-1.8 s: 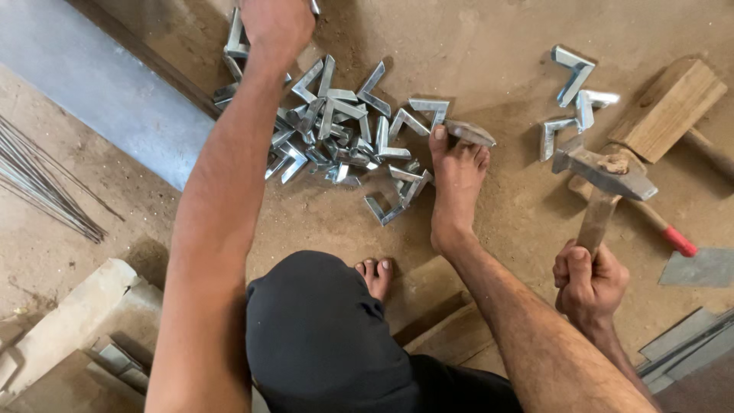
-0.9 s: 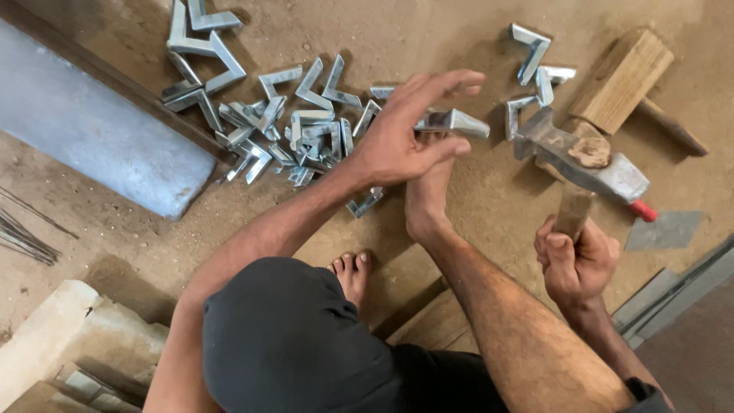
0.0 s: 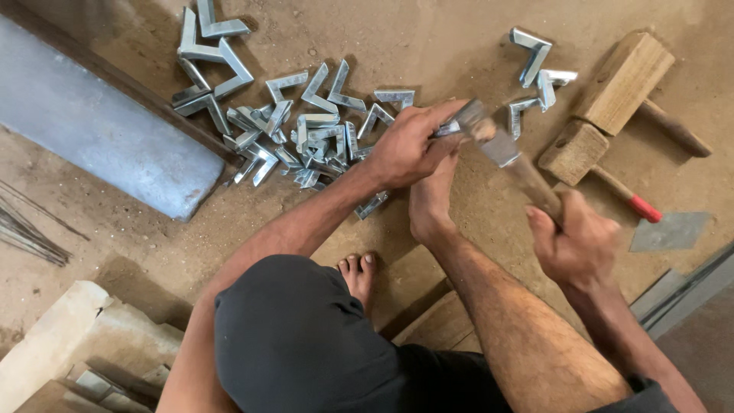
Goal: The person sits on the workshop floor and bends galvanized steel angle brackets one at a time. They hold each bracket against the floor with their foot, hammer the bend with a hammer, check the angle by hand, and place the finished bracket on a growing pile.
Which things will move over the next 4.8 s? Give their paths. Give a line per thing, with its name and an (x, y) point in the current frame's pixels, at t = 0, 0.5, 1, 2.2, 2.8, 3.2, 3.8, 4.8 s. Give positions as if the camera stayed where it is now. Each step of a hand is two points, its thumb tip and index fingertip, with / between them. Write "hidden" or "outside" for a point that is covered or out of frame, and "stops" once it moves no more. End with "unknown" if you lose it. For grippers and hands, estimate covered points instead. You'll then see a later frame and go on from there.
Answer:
steel hammer with wooden handle: (514, 163) (570, 188) (535, 187) (596, 177) (573, 176) (579, 180) (528, 163) (675, 301)
galvanized angle bracket: (451, 126) (444, 121) (465, 126) (443, 71) stops
galvanized angle bracket: (398, 99) (398, 99) (398, 99) (398, 99) (421, 87) (464, 125) (452, 124) (453, 127)
left hand: (457, 139)/(475, 103) (453, 146)/(469, 93) (474, 137)/(482, 114) (382, 90)/(363, 62) (417, 79)/(424, 71) (481, 149)/(477, 134) (470, 144)/(478, 104) (475, 136)/(477, 126)
right hand: (534, 214)/(548, 206) (552, 218)/(561, 224) (484, 171)/(492, 160) (568, 226)/(547, 237) (551, 226)/(533, 238) (557, 231)/(541, 245) (538, 206)/(559, 202) (646, 289)/(611, 270)

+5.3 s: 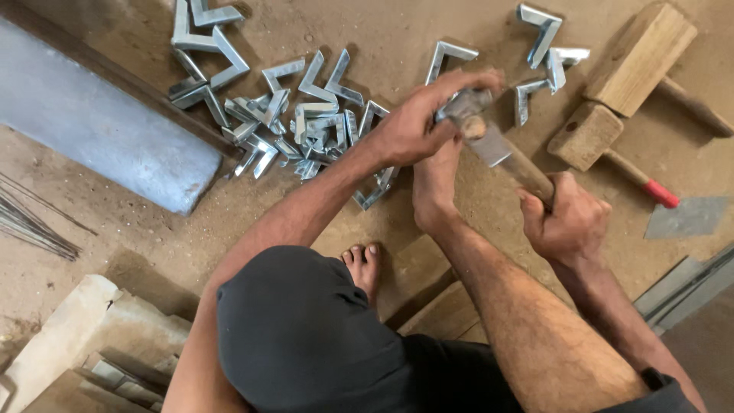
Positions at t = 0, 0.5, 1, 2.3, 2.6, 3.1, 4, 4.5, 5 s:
steel hammer with wooden handle: (507, 156) (644, 170) (632, 168) (543, 139) (663, 153) (579, 171) (617, 161) (605, 164) (551, 150)
galvanized angle bracket: (450, 111) (485, 57) stops
galvanized angle bracket: (338, 81) (370, 73) (404, 64) (451, 104) (457, 120) (459, 108) (438, 57) stops
galvanized angle bracket: (373, 112) (373, 112) (373, 112) (373, 112) (373, 112) (373, 112) (390, 118) (457, 108) (456, 108)
left hand: (468, 124)/(494, 87) (413, 23)/(387, 15) (407, 65)/(398, 51) (474, 126)/(487, 72) (491, 147)/(498, 103) (478, 123)/(498, 92) (371, 115)/(379, 99) (487, 120)/(477, 102) (477, 123)/(489, 93)
right hand: (535, 197)/(551, 193) (598, 225)/(567, 223) (589, 222)/(562, 225) (553, 194)/(565, 202) (627, 231)/(599, 229) (552, 201)/(569, 195) (585, 213)/(560, 221) (583, 214)/(559, 221) (567, 197)/(581, 203)

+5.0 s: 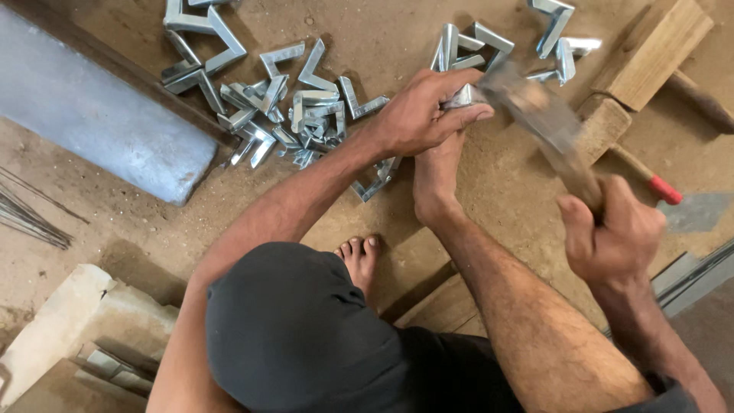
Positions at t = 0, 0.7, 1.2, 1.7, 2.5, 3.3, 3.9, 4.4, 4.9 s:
steel hammer with wooden handle: (556, 143) (606, 152) (680, 280) (530, 143) (662, 164) (612, 161) (682, 282) (528, 143) (598, 163)
galvanized angle bracket: (461, 98) (453, 90) (472, 97) (461, 101) (525, 13) hidden hidden hidden hidden
galvanized angle bracket: hidden hidden hidden hidden (393, 143) (461, 99) (467, 100) (459, 101) (466, 108)
left hand: (482, 114)/(495, 83) (481, 125)/(491, 46) (488, 110)/(494, 90) (469, 115)/(496, 71) (403, 151)/(401, 123) (458, 107)/(457, 83) (481, 114)/(494, 71) (468, 112)/(491, 70) (477, 136)/(488, 91)
right hand: (570, 191)/(584, 198) (575, 200)/(575, 209) (433, 115)/(438, 103) (432, 107)/(434, 93) (610, 206)/(576, 211) (580, 211)/(558, 222) (600, 242)/(588, 226) (550, 196)/(565, 192) (578, 204)/(576, 210)

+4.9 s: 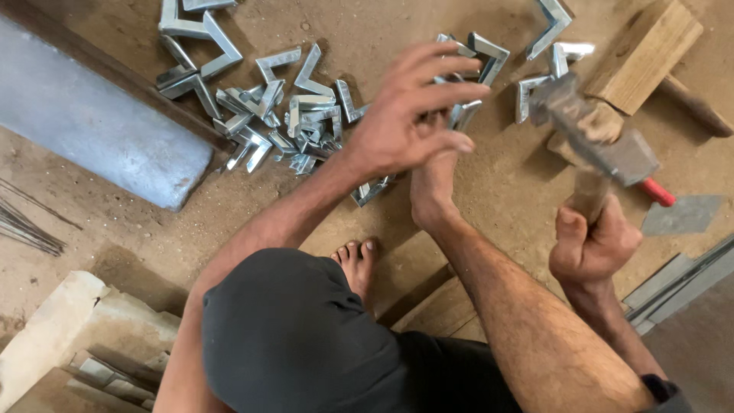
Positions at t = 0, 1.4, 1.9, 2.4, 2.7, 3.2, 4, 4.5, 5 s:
steel hammer with wooden handle: (593, 166) (613, 165) (650, 177) (648, 165) (641, 163) (670, 224) (511, 147) (679, 230) (616, 257)
galvanized angle bracket: (462, 112) (488, 106) hidden hidden hidden hidden hidden hidden hidden
galvanized angle bracket: hidden hidden (405, 158) (392, 153) (449, 76) (467, 101) (454, 97) (458, 104) (467, 96)
left hand: (473, 140)/(484, 95) (497, 104)/(500, 87) (405, 159)/(403, 139) (380, 158)/(380, 133) (438, 98)/(432, 76) (489, 119)/(494, 95) (480, 123)/(491, 84) (489, 115)/(491, 97) (468, 114)/(500, 79)
right hand: (574, 206)/(572, 212) (579, 213)/(566, 215) (597, 225)/(570, 217) (597, 214)/(566, 220) (590, 215)/(560, 221) (606, 249)/(583, 231) (542, 201)/(559, 198) (651, 250)/(613, 237) (550, 187)/(562, 184)

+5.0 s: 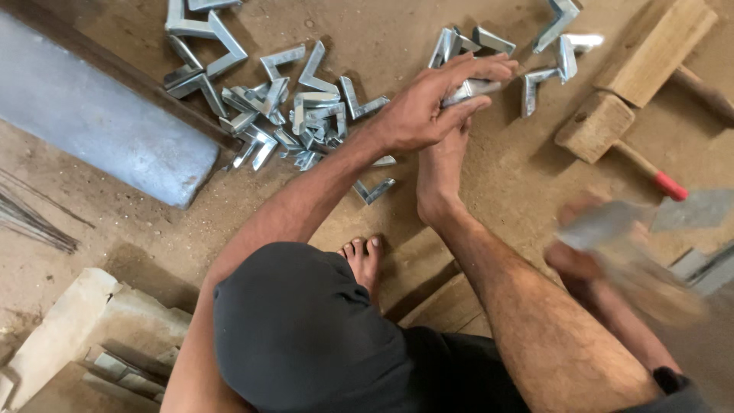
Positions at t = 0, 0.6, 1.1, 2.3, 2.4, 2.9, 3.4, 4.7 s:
steel hammer with wooden handle: (625, 252) (579, 173) (552, 184) (548, 180) (551, 179) (568, 178) (696, 297) (693, 302)
galvanized angle bracket: (471, 91) (486, 85) hidden hidden hidden hidden hidden hidden
galvanized angle bracket: (357, 106) (357, 106) (357, 106) (375, 86) (365, 47) (469, 118) (469, 117) (462, 124)
small steel anvil stake: hidden hidden (457, 97) (444, 112) stops
left hand: (473, 109)/(505, 73) (508, 106)/(525, 37) (471, 111)/(470, 92) (365, 118)/(376, 105) (386, 112)/(383, 81) (477, 151)/(501, 99) (484, 135)/(495, 86) (491, 139)/(487, 124)
right hand: (557, 182)/(569, 179) (551, 204)/(553, 211) (534, 219)/(539, 227) (532, 219)/(540, 224) (535, 220)/(542, 226) (550, 220)/(555, 223) (638, 283)/(621, 239) (429, 127)/(439, 114)

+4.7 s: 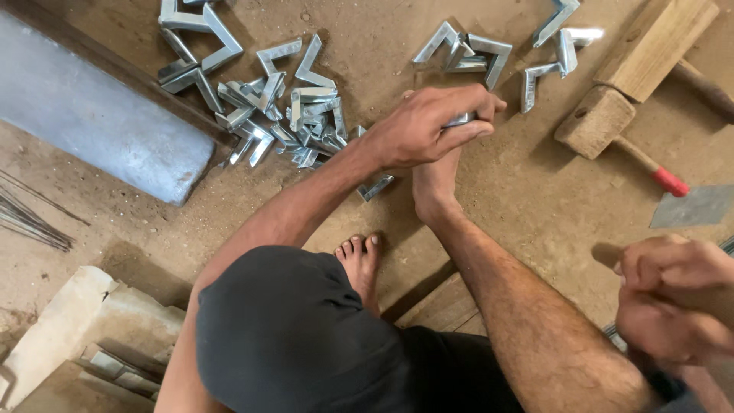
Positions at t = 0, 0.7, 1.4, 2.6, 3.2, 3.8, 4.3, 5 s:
steel hammer with wooden handle: (694, 298) (638, 166) (626, 165) (548, 206) (691, 234) (525, 149) (623, 162) (618, 173)
galvanized angle bracket: (461, 119) (508, 101) (503, 50) stops
galvanized angle bracket: (309, 68) (309, 68) (392, 71) (466, 112) (460, 119) (454, 114) (465, 37) (465, 37)
galvanized angle bracket: (274, 53) (274, 53) (274, 53) (274, 53) (274, 53) (274, 53) (339, 75) (466, 117)
left hand: (491, 135)/(487, 119) (521, 127)/(538, 35) (393, 65)/(390, 54) (473, 129)/(492, 83) (488, 140)/(488, 120) (482, 127)/(502, 88) unknown
right hand: (428, 123)/(438, 110) (592, 214)/(574, 223) (594, 218)/(566, 225) (533, 187)/(545, 187) (531, 194)/(533, 202) (533, 185)/(549, 189) (590, 207)/(567, 215) (550, 178)/(531, 187)

